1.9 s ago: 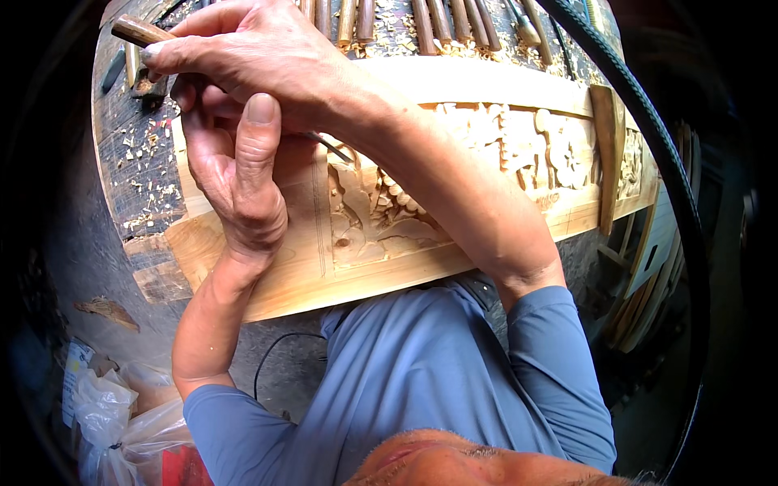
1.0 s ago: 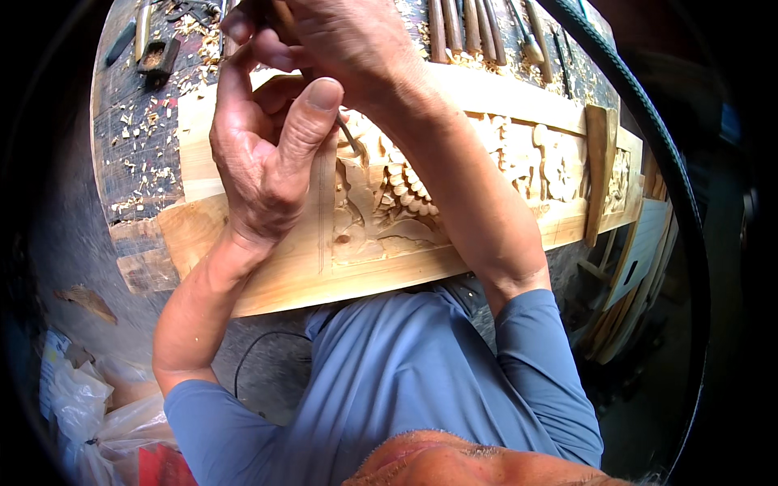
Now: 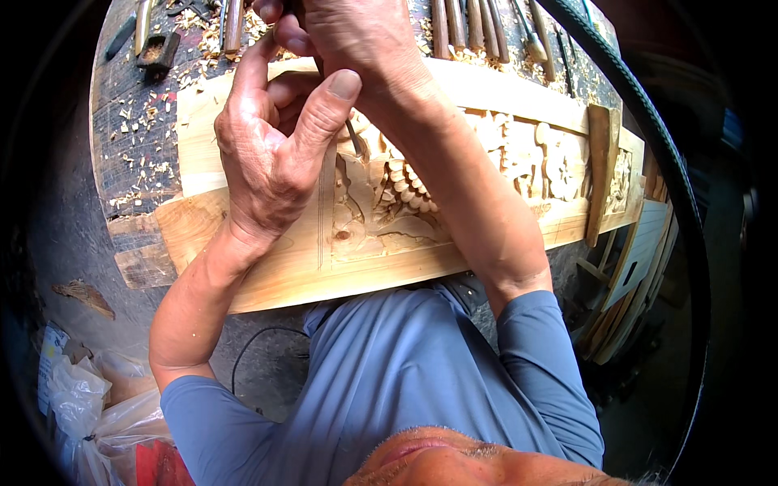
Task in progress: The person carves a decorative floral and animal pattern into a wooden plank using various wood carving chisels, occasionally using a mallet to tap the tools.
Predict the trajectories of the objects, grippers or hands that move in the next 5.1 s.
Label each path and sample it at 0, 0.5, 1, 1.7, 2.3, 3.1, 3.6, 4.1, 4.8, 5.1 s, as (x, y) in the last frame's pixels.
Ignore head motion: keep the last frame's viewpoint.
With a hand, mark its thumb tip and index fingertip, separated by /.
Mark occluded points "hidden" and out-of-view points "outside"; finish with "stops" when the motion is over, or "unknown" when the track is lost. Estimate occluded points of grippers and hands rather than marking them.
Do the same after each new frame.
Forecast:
wood-handled carving chisel: (316, 36) (380, 26) outside (354, 22) (358, 29) (565, 111) (565, 158) (541, 142) (527, 110) (525, 151)
left hand: (351, 80)/(305, 30) (346, 75)/(310, 36) (319, 68)/(321, 40) (329, 67)/(332, 50) (344, 74)/(337, 53) (289, 56)/(310, 44) (288, 78)/(289, 51) (322, 103)/(364, 56) (345, 109)/(384, 69) (342, 103)/(379, 67)

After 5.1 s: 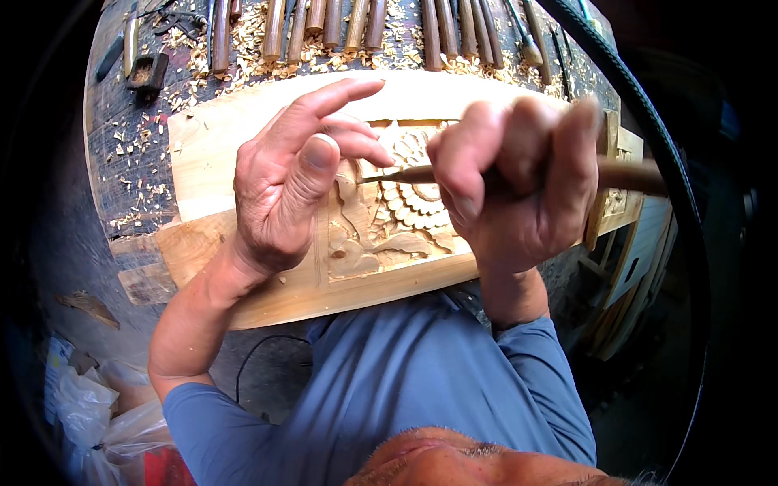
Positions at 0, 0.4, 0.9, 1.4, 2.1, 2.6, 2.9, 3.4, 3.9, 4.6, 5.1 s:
wood-handled carving chisel: (517, 174) (530, 133) (536, 177) (520, 180) (503, 226) (527, 224) (504, 207) (502, 220) (472, 254) (516, 270) (502, 217)
left hand: (326, 134)/(367, 85) (296, 121)/(307, 68) (438, 299)/(398, 230) (454, 301)/(418, 217) (450, 301)/(425, 218) (452, 305)/(430, 224) (453, 303)/(431, 222) (454, 305)/(433, 227) (442, 307)/(437, 240) (440, 308)/(426, 264) (449, 306)/(430, 237)
right hand: (620, 132)/(528, 193) (638, 98)/(555, 143) (625, 131)/(535, 191) (626, 139)/(529, 197) (576, 226)/(508, 245) (651, 251)/(562, 262) (590, 168)/(515, 233) (602, 187)/(517, 245) (563, 285)/(493, 288) (663, 287)/(580, 303) (646, 255)/(536, 250)

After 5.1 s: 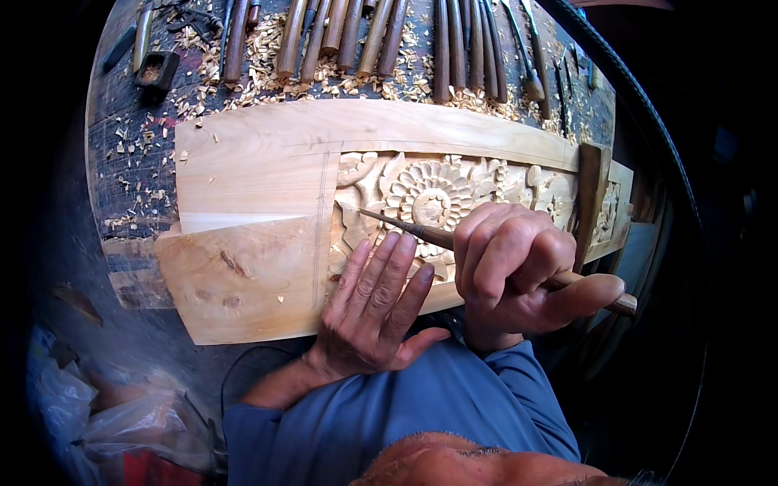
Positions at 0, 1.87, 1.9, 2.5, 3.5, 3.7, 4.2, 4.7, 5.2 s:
wood-handled carving chisel: (498, 256) (489, 315) (494, 314) (494, 280) (456, 304) (459, 307) (553, 285) (488, 305) (473, 301)
left hand: (439, 331)/(426, 266) (440, 332)/(428, 265) (440, 334)/(428, 265) (438, 330)/(431, 263) (440, 340)/(431, 279) (438, 348)/(431, 286) (409, 343)/(396, 309) (428, 331)/(417, 260) (425, 333)/(417, 258)
right hand: (626, 296)/(527, 288) (573, 396)/(496, 345) (580, 397)/(502, 349) (572, 292)/(492, 302) (529, 347)/(462, 338) (536, 358)/(463, 349) (632, 349)/(588, 309) (579, 393)/(489, 343) (571, 393)/(477, 338)

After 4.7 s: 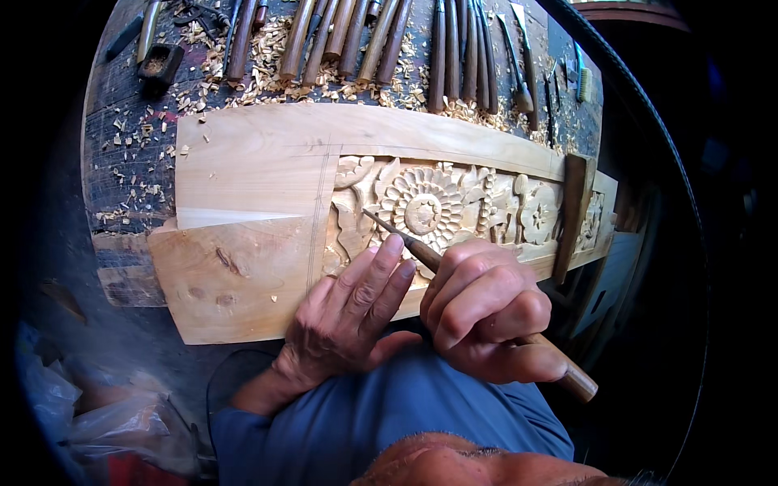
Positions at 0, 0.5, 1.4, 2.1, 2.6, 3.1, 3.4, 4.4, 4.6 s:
wood-handled carving chisel: (479, 299) (465, 296) (420, 350) (465, 293) (445, 296) (443, 301) (441, 297) (553, 160) (539, 173)
left hand: (417, 331)/(407, 261) (414, 333)/(408, 260) (408, 336)/(403, 269) (419, 336)/(409, 256) (417, 336)/(408, 256) (416, 340)/(409, 261) (414, 335)/(408, 264) (387, 349)/(360, 327) (380, 333)/(357, 317)
right hand: (569, 380)/(481, 335) (561, 379)/(469, 331) (420, 419)/(416, 351) (567, 420)/(486, 338) (542, 420)/(452, 333) (545, 437)/(455, 347) (545, 417)/(451, 327) (606, 258)/(556, 149) (598, 223)/(536, 141)

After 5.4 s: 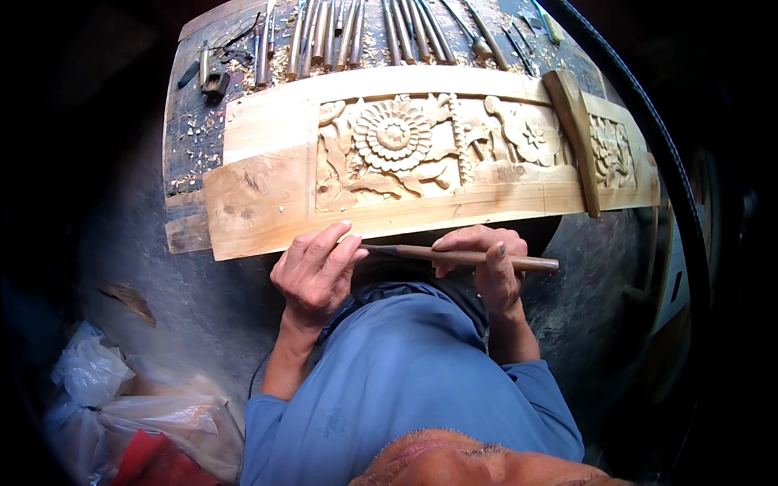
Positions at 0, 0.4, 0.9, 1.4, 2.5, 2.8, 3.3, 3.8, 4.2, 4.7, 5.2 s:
wood-handled carving chisel: (450, 256) (443, 234) (358, 242) (341, 229) (344, 228) (342, 235) (331, 237) (357, 231) (352, 231) (359, 227) (391, 216)
left hand: (365, 246)/(355, 231) (332, 219)/(320, 204) (344, 222)/(328, 185) (331, 244)/(329, 186) (305, 274)/(333, 197) (305, 279)/(327, 192) (313, 283)/(323, 192) (337, 270)/(330, 192) (353, 261)/(335, 189) (347, 246)/(326, 187) (361, 202)/(356, 167)
right hand: (498, 243)/(437, 244) (452, 256)/(437, 221) (360, 253)/(347, 229) (339, 254)/(335, 223) (345, 250)/(339, 211) (348, 259)/(336, 225) (338, 253)/(325, 220) (367, 251)/(355, 219) (361, 249)/(349, 222) (366, 250)/(358, 225) (388, 256)/(396, 211)

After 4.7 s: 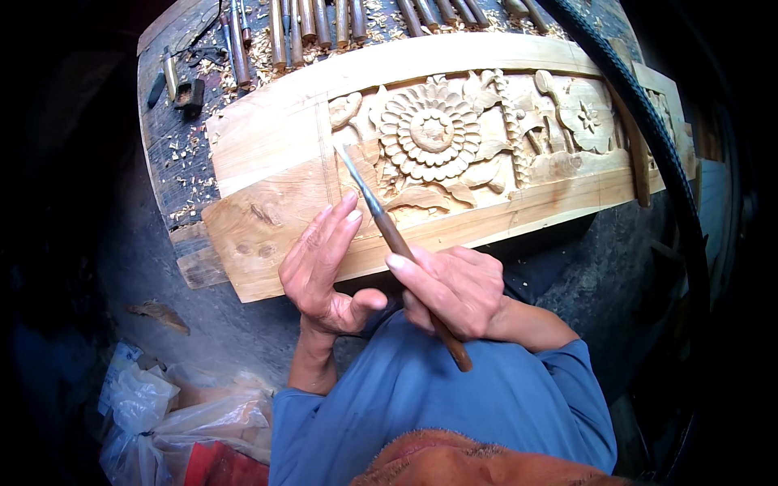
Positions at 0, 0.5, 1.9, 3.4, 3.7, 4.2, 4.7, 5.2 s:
wood-handled carving chisel: (402, 255) (452, 268) (396, 175) (429, 126) (284, 104) (463, 172) (379, 148) (460, 305)
left hand: (395, 292)/(353, 210) (402, 226)/(391, 188) (430, 202)/(355, 133) (438, 217)/(356, 149) (429, 220)/(345, 144) (440, 222)/(366, 152) (424, 216)/(353, 159) (409, 239)/(404, 212)
right hand: (412, 278)/(403, 257) (456, 330)/(454, 252) (529, 167)/(436, 193) (401, 74)/(377, 161) (196, 75)/(276, 155) (480, 94)/(448, 173) (314, 79)/(327, 161) (502, 382)/(455, 300)

